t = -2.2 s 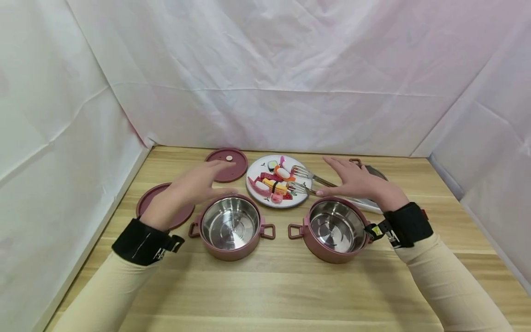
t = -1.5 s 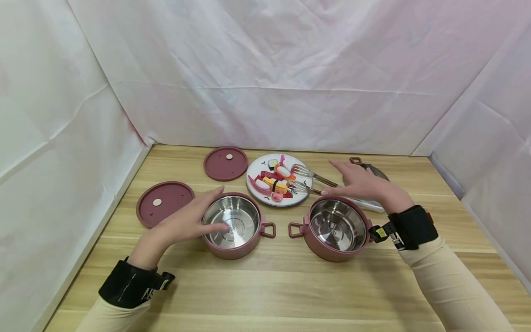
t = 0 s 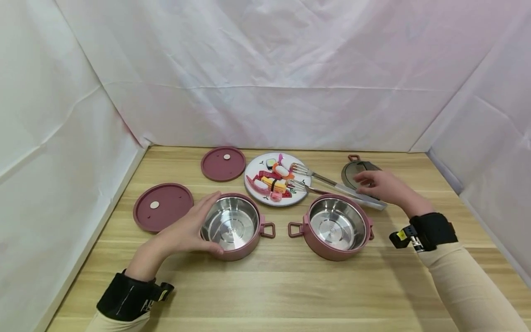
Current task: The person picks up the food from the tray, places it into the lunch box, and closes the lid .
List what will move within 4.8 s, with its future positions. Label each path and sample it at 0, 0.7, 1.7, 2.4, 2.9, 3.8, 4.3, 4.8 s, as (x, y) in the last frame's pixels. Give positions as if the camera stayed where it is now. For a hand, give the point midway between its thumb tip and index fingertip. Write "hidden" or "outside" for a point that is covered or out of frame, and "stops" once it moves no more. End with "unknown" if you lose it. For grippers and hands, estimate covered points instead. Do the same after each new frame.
metal tongs with white handles: (337, 189) (337, 187) (335, 181) (322, 172) (306, 175) (300, 184) stops
right hand: (357, 186) (354, 196) (357, 189) (349, 177) (330, 181) (324, 188) (323, 189) (320, 191)

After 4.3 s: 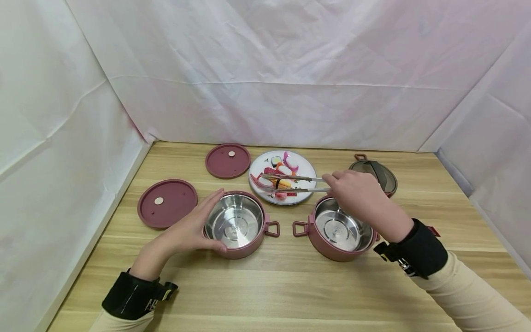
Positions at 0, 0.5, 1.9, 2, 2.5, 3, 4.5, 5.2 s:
metal tongs with white handles: (309, 184) (308, 185) (301, 185) (300, 187) (291, 201) (285, 207) stops
pink and white nigiri sushi: (264, 183) (263, 183) (251, 181) (250, 182) (237, 198) (234, 206) (230, 215) (232, 214)
right hand: (330, 189) (326, 191) (327, 191) (325, 192) (317, 203) (311, 209) stops

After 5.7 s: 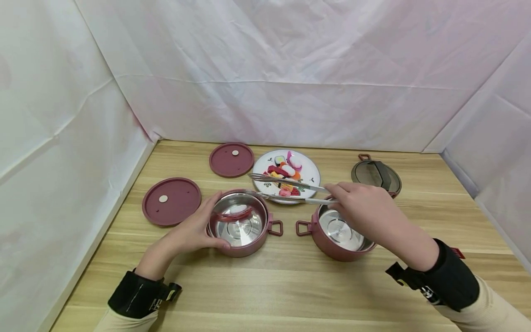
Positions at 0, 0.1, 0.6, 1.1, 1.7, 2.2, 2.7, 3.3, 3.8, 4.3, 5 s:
metal tongs with white handles: (302, 192) (305, 191) (317, 194) (324, 196) (326, 197) (326, 198) (326, 197) (319, 193) (307, 196) (291, 207) (307, 192)
small pink sushi roll: (285, 193) (285, 193) (285, 193) (285, 193) (285, 193) (285, 191) (284, 190) (273, 183) (259, 187) (242, 201) (242, 201)
right hand: (329, 198) (332, 199) (344, 204) (348, 205) (349, 207) (349, 206) (350, 205) (345, 203) (333, 205) (314, 212) (332, 200)

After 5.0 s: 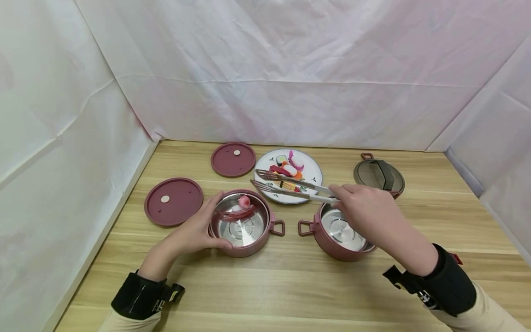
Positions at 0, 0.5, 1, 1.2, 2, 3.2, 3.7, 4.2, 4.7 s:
metal tongs with white handles: (309, 192) (320, 186) (324, 188) (327, 192) (325, 193) (318, 190) (304, 202) (291, 216) (283, 222)
yellow egg nigiri sushi: (285, 184) (285, 184) (285, 184) (285, 184) (283, 180) (264, 176) (247, 190) (233, 210) (230, 220)
right hand: (334, 199) (346, 198) (349, 201) (349, 203) (346, 205) (343, 204) (328, 209) (314, 220) (306, 229)

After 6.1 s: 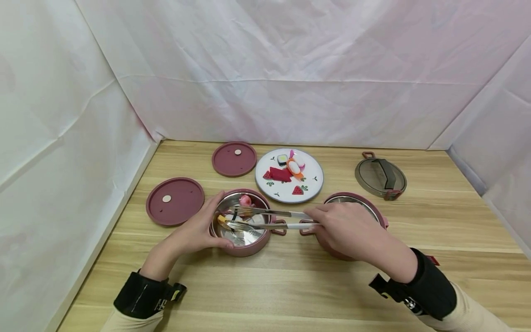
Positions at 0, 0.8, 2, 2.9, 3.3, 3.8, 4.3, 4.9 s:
metal tongs with white handles: (285, 219) (299, 196) (318, 178) (318, 181) stops
right hand: (310, 222) (322, 204) (337, 190) (336, 189) (335, 192) stops

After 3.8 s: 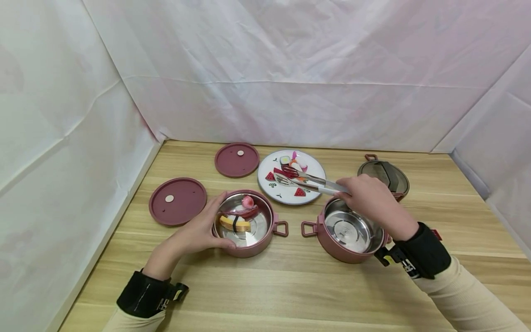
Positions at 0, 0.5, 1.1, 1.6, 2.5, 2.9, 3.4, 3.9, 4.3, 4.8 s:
metal tongs with white handles: (321, 185) (321, 185) (320, 184) (320, 183) (307, 194) (300, 206) (297, 220) (296, 225) stops
red tuna nigiri sushi: (285, 174) (285, 174) (283, 172) (278, 169) (255, 182) (245, 198) (240, 217) (241, 227) (241, 229) (244, 237)
right hand: (338, 195) (338, 197) (338, 197) (339, 194) (329, 201) (324, 211) (321, 224) (324, 230) stops

